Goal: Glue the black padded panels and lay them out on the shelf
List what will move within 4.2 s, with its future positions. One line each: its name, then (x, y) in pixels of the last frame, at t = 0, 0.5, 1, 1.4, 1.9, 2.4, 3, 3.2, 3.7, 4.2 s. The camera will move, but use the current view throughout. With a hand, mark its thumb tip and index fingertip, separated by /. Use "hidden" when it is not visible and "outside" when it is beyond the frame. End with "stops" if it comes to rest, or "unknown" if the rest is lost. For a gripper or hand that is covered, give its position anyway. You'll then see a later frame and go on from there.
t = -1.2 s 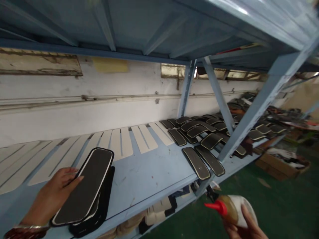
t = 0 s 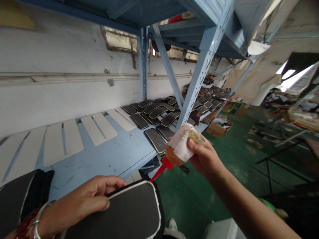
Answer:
glue bottle with red nozzle: (181, 147) (182, 152) (188, 162) (194, 158) (192, 153) (183, 160) (172, 171) (169, 175) (172, 174) (187, 160)
black padded panel: (120, 216) (115, 221) (112, 222) (121, 205) (129, 195) (126, 193) (122, 194) (122, 190) (121, 178) (129, 167)
left hand: (113, 206)/(130, 189) (109, 209)/(127, 191) (110, 204)/(123, 189) (115, 197)/(124, 179) (123, 188)/(130, 172) (125, 179)/(129, 167) (124, 173)/(126, 162) (123, 171)/(124, 161) (115, 167)/(115, 159) (116, 170)/(116, 159)
right hand: (188, 141)/(184, 131) (189, 147)/(184, 134) (196, 156)/(188, 142) (202, 151)/(194, 143) (198, 149)/(197, 145) (189, 155)/(188, 148) (180, 167)/(179, 154) (178, 173)/(177, 157) (179, 173)/(178, 155) (193, 159)/(196, 146)

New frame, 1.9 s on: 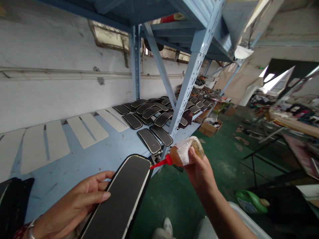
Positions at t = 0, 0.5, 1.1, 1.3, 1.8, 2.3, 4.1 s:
glue bottle with red nozzle: (184, 153) (175, 159) (165, 171) (161, 176) (164, 175) (179, 160) (146, 178)
black padded panel: (120, 199) (117, 198) (112, 199) (112, 195) (111, 182) (121, 170) (127, 162)
left hand: (113, 193)/(121, 176) (116, 183)/(120, 170) (115, 177)/(117, 165) (114, 175)/(115, 164) (104, 170)/(105, 162) (106, 173)/(106, 162) (122, 179)/(122, 171)
right hand: (189, 148)/(189, 144) (181, 154)/(180, 147) (172, 167)/(172, 154) (170, 173)/(169, 157) (171, 173)/(170, 155) (185, 159)/(188, 146) (152, 167)/(145, 164)

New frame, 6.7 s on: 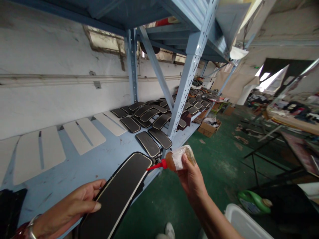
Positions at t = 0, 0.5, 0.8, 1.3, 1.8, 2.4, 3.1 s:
glue bottle with red nozzle: (178, 159) (170, 170) (166, 175) (160, 190) (161, 188) (167, 159) (169, 169)
black padded panel: (119, 195) (116, 201) (115, 199) (117, 193) (116, 192) (130, 198) (129, 193)
left hand: (105, 206)/(118, 189) (107, 203)/(117, 188) (108, 201)/(120, 186) (110, 194)/(116, 184) (110, 194)/(115, 184) (126, 203)/(128, 191) (124, 197)/(126, 184)
right hand: (183, 154)/(183, 150) (176, 165)/(176, 157) (172, 171)/(173, 160) (167, 193)/(169, 168) (167, 190)/(170, 164) (171, 157)/(175, 149) (171, 174)/(177, 155)

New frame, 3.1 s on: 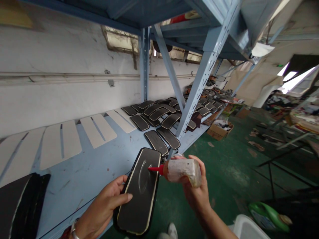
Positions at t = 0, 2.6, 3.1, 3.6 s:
glue bottle with red nozzle: (181, 171) hidden hidden (203, 191)
black padded panel: (140, 191) hidden (123, 113) (123, 113)

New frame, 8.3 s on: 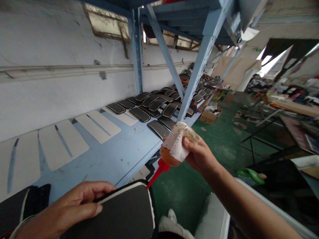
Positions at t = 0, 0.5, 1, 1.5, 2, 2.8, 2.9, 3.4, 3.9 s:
glue bottle with red nozzle: (176, 146) (181, 152) (185, 155) (185, 147) (178, 155) (167, 179) (166, 183) (165, 193) (183, 167)
black padded panel: hidden hidden (111, 215) (116, 205) (118, 203) (107, 219) (107, 220) (108, 208) (120, 186)
right hand: (183, 140)/(177, 129) (187, 145)/(180, 136) (192, 148)/(184, 139) (190, 140)/(187, 136) (183, 148)/(181, 144) (174, 175)/(171, 160) (174, 180)/(171, 161) (172, 190)/(167, 166) (190, 165)/(187, 147)

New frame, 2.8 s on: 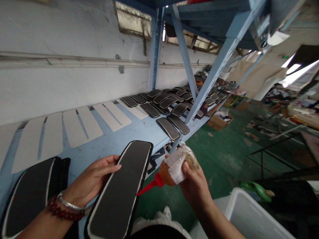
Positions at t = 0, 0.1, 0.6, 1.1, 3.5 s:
glue bottle with red nozzle: (175, 167) (174, 170) (173, 177) (191, 159) (164, 170)
black padded panel: (121, 190) (121, 190) (120, 183) (131, 167) (138, 160)
left hand: (125, 165)/(126, 161) (125, 165)/(125, 161) (120, 163)/(119, 158) (118, 162)/(118, 156) (120, 164)/(125, 162)
right hand: (184, 163)/(180, 152) (183, 167)/(180, 152) (181, 174)/(176, 156) (198, 157)/(196, 143) (171, 160)/(164, 158)

